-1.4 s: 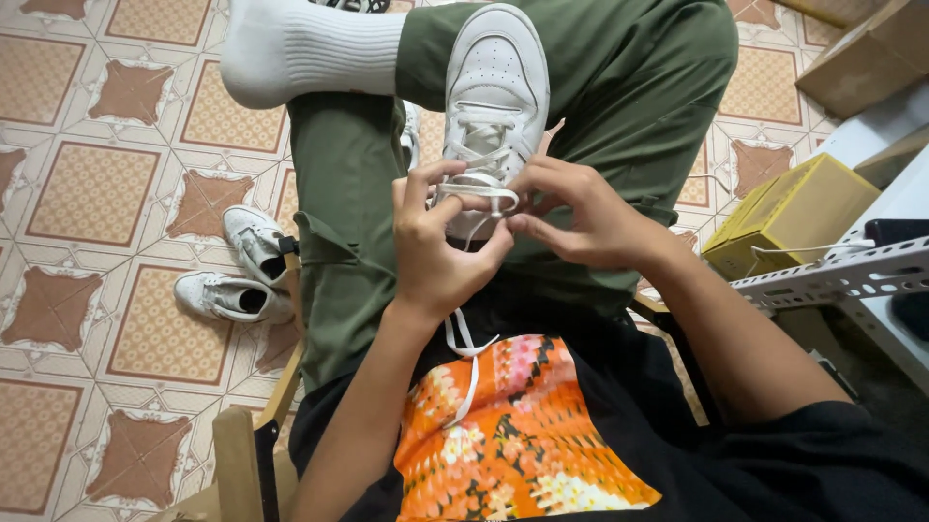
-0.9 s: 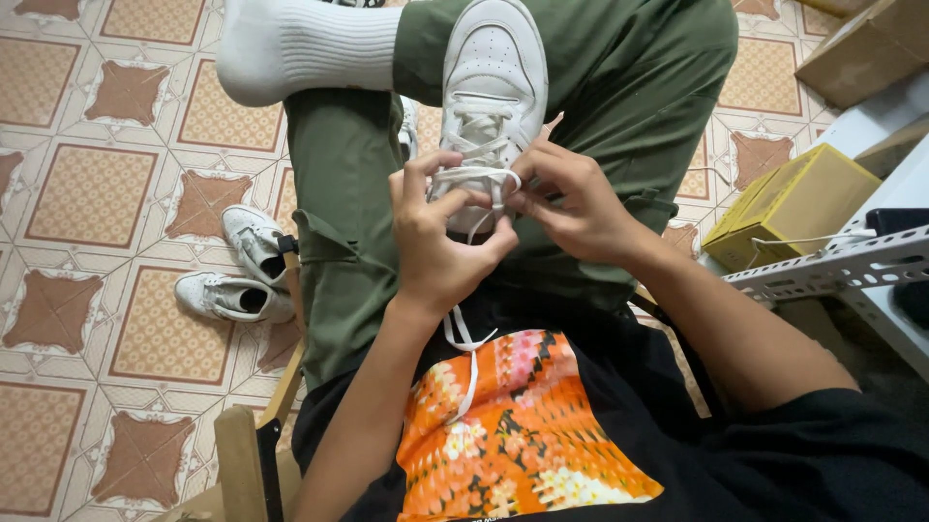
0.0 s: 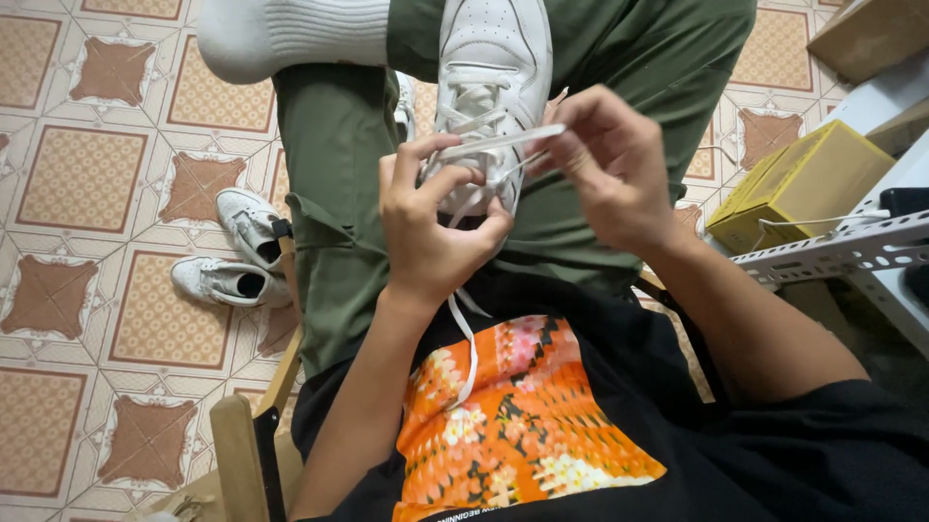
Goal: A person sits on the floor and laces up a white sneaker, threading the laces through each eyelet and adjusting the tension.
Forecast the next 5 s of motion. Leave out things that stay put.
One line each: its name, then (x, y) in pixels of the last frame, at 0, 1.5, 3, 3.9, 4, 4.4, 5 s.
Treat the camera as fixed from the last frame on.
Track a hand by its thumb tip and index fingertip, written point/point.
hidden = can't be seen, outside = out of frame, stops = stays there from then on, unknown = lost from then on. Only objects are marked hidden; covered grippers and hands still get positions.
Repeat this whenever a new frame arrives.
white shoelace: (491, 151) (500, 171) (496, 166) stops
left hand: (494, 203)/(479, 187) (502, 205)/(486, 188) (514, 207)/(493, 192) stops
right hand: (549, 141)/(548, 136) (540, 139)/(537, 141) (522, 187)/(536, 180) (526, 183)/(535, 188) (525, 187)/(533, 185) (515, 180)/(519, 185) (515, 195)/(508, 178)

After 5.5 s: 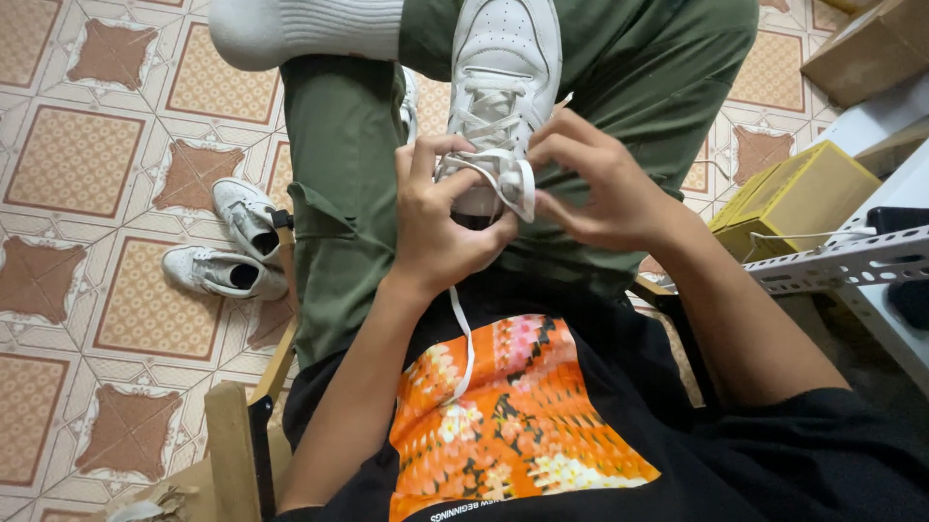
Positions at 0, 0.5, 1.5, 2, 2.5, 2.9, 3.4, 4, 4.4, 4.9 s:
white sneaker: (498, 115) (500, 111) (501, 116) (502, 116) (502, 117) (502, 118) (502, 118) (502, 119) (515, 119) (523, 126)
white shoelace: (499, 165) (509, 168) (509, 171) (504, 178) (498, 183) (523, 147) (489, 148) (465, 149) (494, 155) (552, 159)
left hand: (518, 208)/(495, 191) (516, 207)/(495, 192) (507, 194)/(484, 189) (491, 177)/(477, 202) (481, 166)/(488, 171) (483, 170)/(491, 170) (462, 169)/(460, 144) (437, 160)/(421, 131) (485, 196)/(449, 141) (510, 220)/(509, 172)
right hand: (526, 192)/(527, 178) (534, 171)/(540, 165) (548, 173)/(553, 184) (521, 197)/(513, 172) (534, 167)/(536, 169) (731, 97)/(755, 98) (647, 127)/(676, 63) (501, 216)/(480, 190) (496, 189)/(499, 179) (550, 202)/(548, 184)

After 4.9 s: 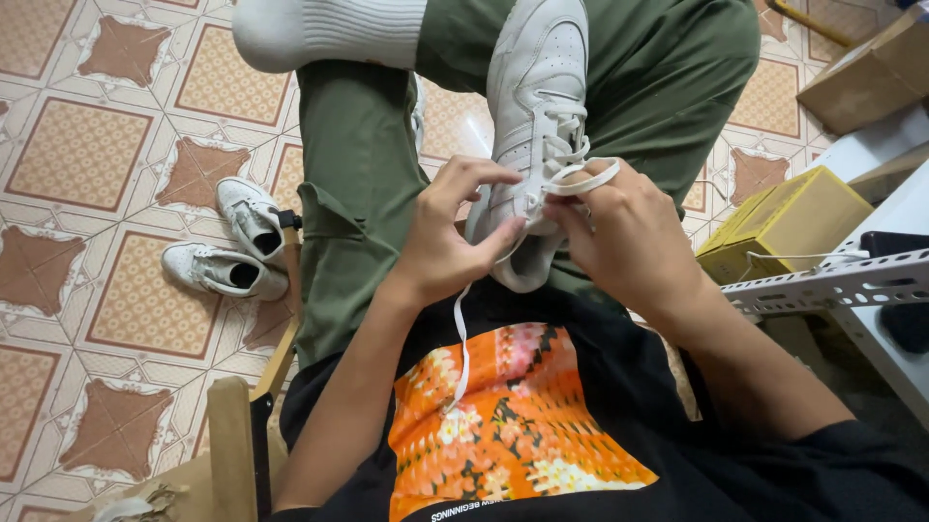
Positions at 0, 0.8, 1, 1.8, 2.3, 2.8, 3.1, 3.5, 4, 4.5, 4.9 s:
left hand: (517, 228)/(519, 181) (523, 235)/(523, 184) (518, 234)/(523, 188) (520, 229)/(526, 183) (515, 225)/(519, 190) (522, 229)/(532, 199) (518, 226)/(528, 197) (513, 234)/(523, 192) (508, 226)/(517, 183) (517, 229)/(524, 190) (515, 232)/(524, 193)
right hand: (557, 212)/(555, 195) (558, 211)/(557, 202) (549, 211)/(556, 205) (563, 180)/(561, 192) (539, 196)/(538, 180) (544, 183)/(551, 193) (556, 180)/(556, 201) (554, 205)/(540, 193) (556, 189)/(554, 208) (534, 187)/(538, 199) (574, 197)/(564, 218)

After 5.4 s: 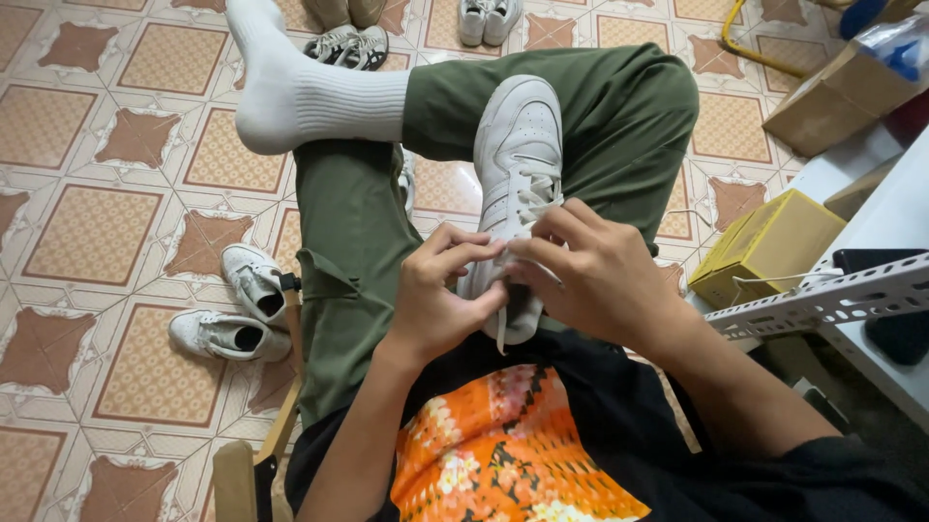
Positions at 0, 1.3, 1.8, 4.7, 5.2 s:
white sneaker: (517, 200) (515, 216) (533, 225) (541, 228) (541, 221)
white shoelace: (531, 215) (529, 219) (558, 232) (561, 216) (562, 209)
left hand: (501, 283)/(505, 247) (493, 286)/(493, 256) (500, 302)/(504, 270) unknown
right hand: (519, 254)/(521, 251) (520, 268)/(529, 272) (557, 266)/(560, 290) (518, 263)/(530, 266) (519, 261)/(531, 265)

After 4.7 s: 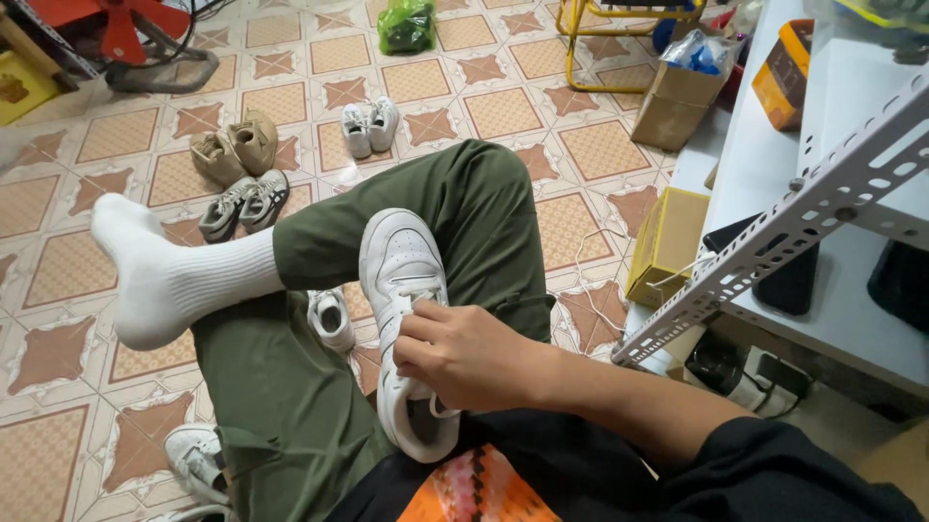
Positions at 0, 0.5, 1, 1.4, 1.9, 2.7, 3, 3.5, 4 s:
white shoelace: (421, 304) (417, 299) (419, 303) (418, 299) (427, 296) (423, 298) (425, 301) (422, 324) (420, 304)
right hand: (394, 362)/(409, 359) (393, 361)/(408, 358) (404, 370)/(407, 360) (410, 364)/(411, 355) (412, 355)/(422, 353) (425, 362)/(428, 355) (425, 356)/(431, 354) (416, 454)/(419, 451) (419, 368)/(415, 362)

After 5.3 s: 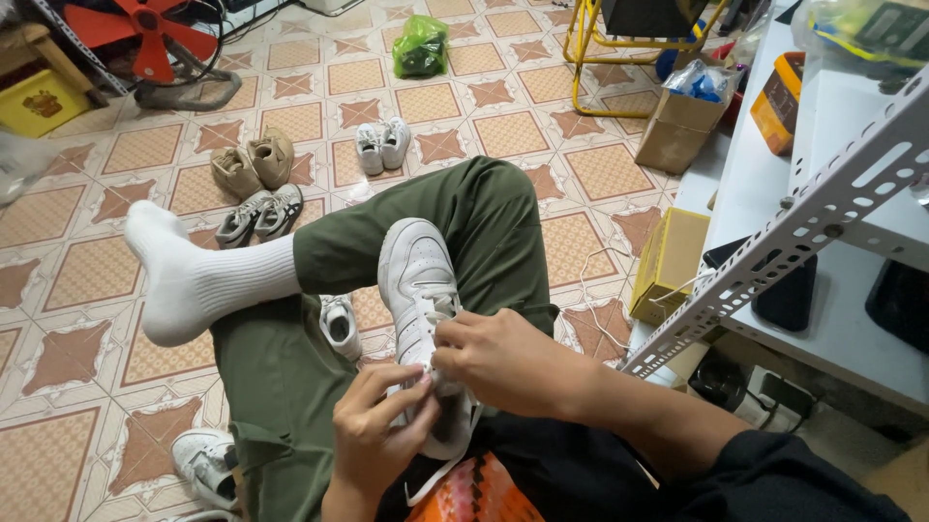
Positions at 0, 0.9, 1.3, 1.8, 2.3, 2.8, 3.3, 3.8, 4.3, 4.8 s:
white shoelace: (440, 316) (432, 335) (433, 340) (432, 331) (437, 325) (444, 333) (439, 318) (438, 329) (440, 326) (440, 338)
right hand: (465, 370)/(461, 361) (447, 347)/(444, 337) (440, 353)/(441, 340) (440, 339)/(439, 334) (447, 351)/(434, 347) (466, 365)/(453, 357) (439, 374)/(453, 357) (443, 357)/(441, 351) (442, 361)/(461, 362) (433, 379)/(453, 367)

